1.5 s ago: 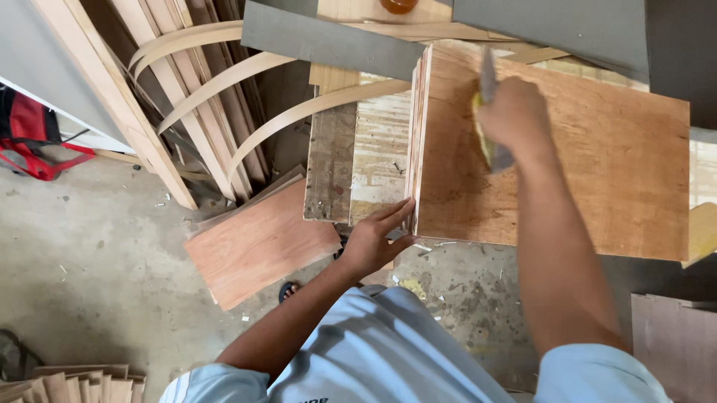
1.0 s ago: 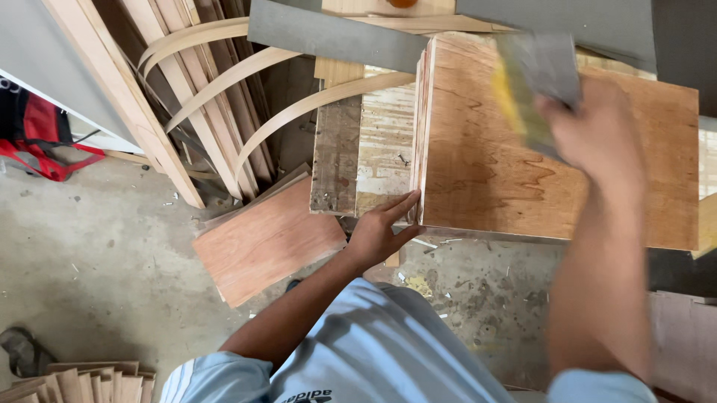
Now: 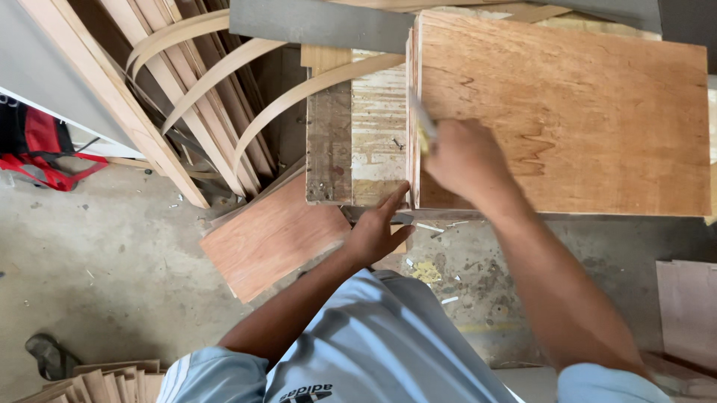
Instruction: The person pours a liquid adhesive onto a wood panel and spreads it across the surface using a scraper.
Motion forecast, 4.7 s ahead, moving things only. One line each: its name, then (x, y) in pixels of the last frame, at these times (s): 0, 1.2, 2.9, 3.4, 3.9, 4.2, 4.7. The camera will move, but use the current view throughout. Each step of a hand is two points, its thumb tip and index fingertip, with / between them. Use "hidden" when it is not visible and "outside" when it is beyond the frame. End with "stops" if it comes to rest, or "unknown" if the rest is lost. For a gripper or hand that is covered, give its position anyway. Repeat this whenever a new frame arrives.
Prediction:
gray notched metal scraper: (423, 121) (406, 210) (590, 235) (698, 395) outside outside outside
thick orange-brown plywood panel: (563, 121) (563, 121) (545, 123) (649, 312) outside outside outside
left hand: (412, 235)/(410, 189) (359, 206)/(345, 168) (660, 22)/(580, 41) unknown
right hand: (429, 165)/(438, 166) (433, 244)/(437, 242) (610, 242)/(586, 226) outside/(707, 384) outside outside outside

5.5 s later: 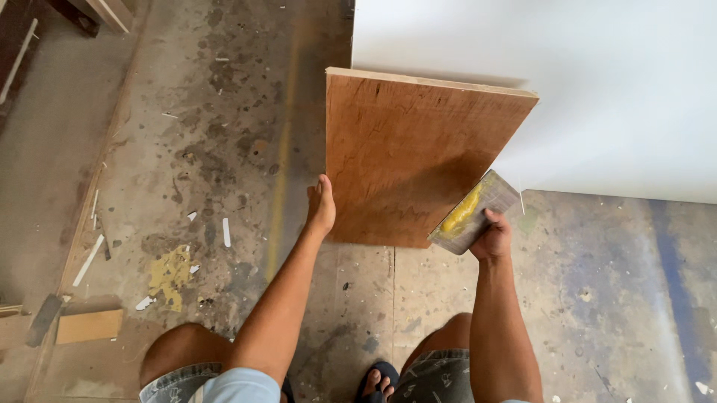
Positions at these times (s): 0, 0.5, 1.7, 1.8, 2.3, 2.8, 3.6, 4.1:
gray notched metal scraper: (474, 213) (474, 198) outside outside hidden hidden hidden hidden

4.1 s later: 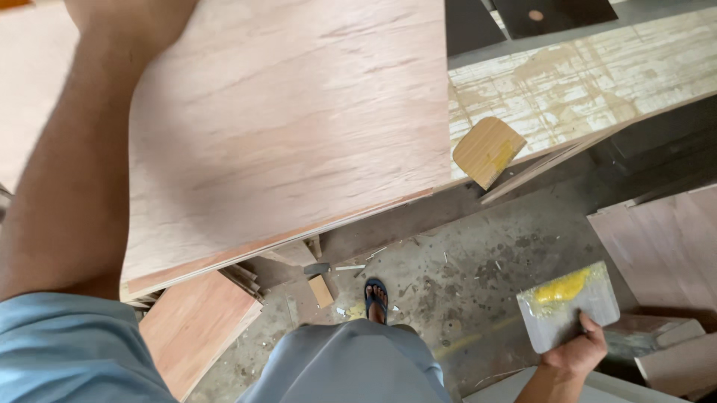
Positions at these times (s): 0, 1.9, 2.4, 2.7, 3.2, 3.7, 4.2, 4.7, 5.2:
gray notched metal scraper: (568, 306) hidden (517, 208) (559, 233) (501, 156) (432, 173) (441, 66) (353, 81) (370, 79)
pale pinkish plywood panel: hidden (252, 172) (242, 176) (242, 171) (242, 171) (252, 175) (263, 161) stops

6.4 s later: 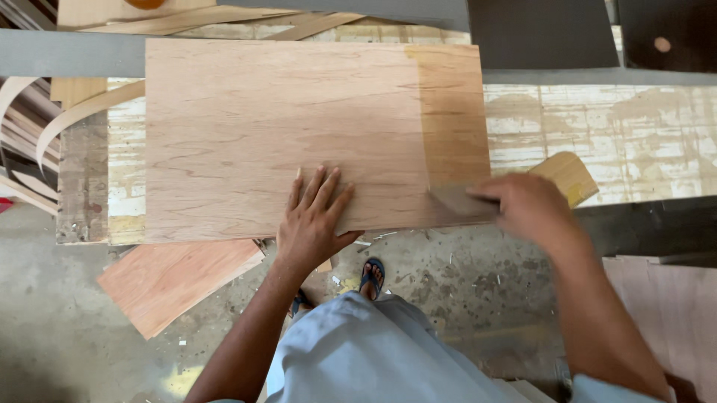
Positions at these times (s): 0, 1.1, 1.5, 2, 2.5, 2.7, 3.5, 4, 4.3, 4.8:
gray notched metal scraper: (470, 200) (412, 76) (405, 58) (417, 196) (377, 142) (376, 77) (356, 56) (371, 244) (333, 154) (316, 70)
left hand: (359, 239)/(354, 192) (360, 240)/(358, 194) (360, 240)/(356, 194) (366, 242)/(355, 193) (264, 169)/(224, 131) (178, 157)/(147, 136) (166, 172)/(149, 148) (167, 173)/(150, 143) (194, 159)/(145, 147) (167, 162)/(148, 145)
right hand: (505, 219)/(476, 204) (420, 99)/(398, 72) (432, 75)/(414, 62) (451, 218)/(417, 192) (397, 160)/(377, 139) (380, 98)/(356, 65) (384, 77)/(358, 58) (391, 266)/(369, 248) (345, 169)/(324, 148) (327, 98)/(300, 62)

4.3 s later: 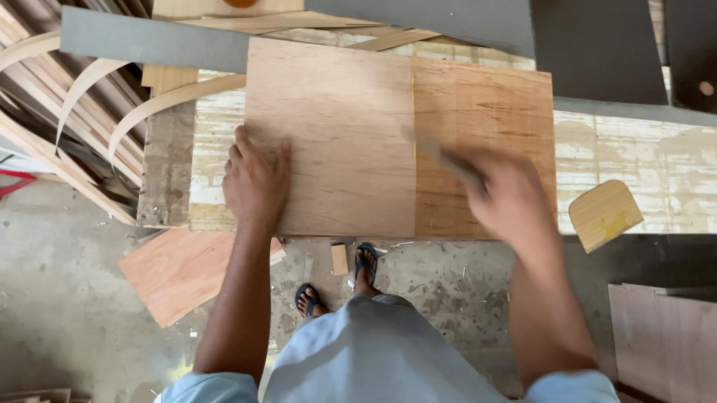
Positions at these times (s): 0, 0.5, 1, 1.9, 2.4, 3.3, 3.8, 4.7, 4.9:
gray notched metal scraper: (450, 162) (407, 79) (405, 66) (456, 130) (431, 77) (574, 93) (424, 131) (543, 140) (583, 144)
left hand: (287, 152)/(241, 135) (263, 152)/(243, 134) (265, 157)/(246, 138) (287, 152)/(242, 135) (286, 150)/(240, 133) (272, 147)/(241, 141) (261, 152)/(249, 165) (254, 155)/(251, 169) (253, 156)/(251, 169)
right hand: (461, 177)/(441, 156) (412, 106)/(393, 71) (430, 90)/(416, 79) (477, 159)/(461, 141) (442, 93)/(451, 86) (609, 107)/(565, 113) (465, 122)/(424, 139) (580, 151)/(534, 162) (620, 153)/(582, 168)

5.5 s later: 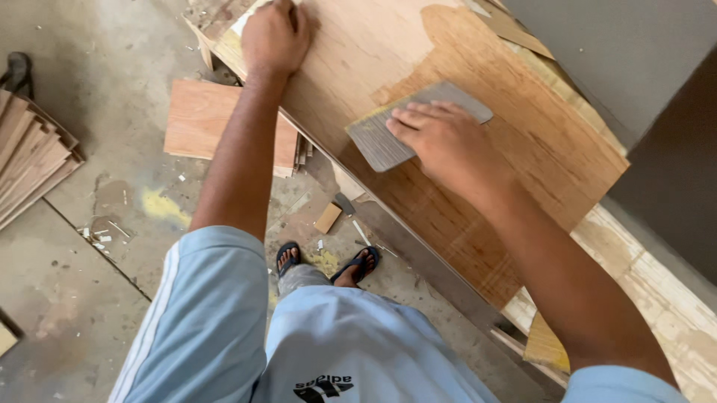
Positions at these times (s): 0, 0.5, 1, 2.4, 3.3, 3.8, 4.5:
gray notched metal scraper: (412, 123) (431, 158) (563, 288) (385, 176) (448, 247) (477, 249) (613, 246)
left hand: (302, 10)/(292, 27) (304, 15)/(295, 27) (305, 16)/(290, 33) (308, 23)/(302, 35) (314, 19)/(295, 32) (303, 9)/(294, 18) (305, 3)/(289, 20)
right hand: (436, 151)/(388, 134) (454, 191)/(402, 170) (587, 332)/(533, 304) (388, 208)/(391, 224) (445, 281)/(437, 251) (485, 292)/(467, 243) (606, 281)/(603, 252)

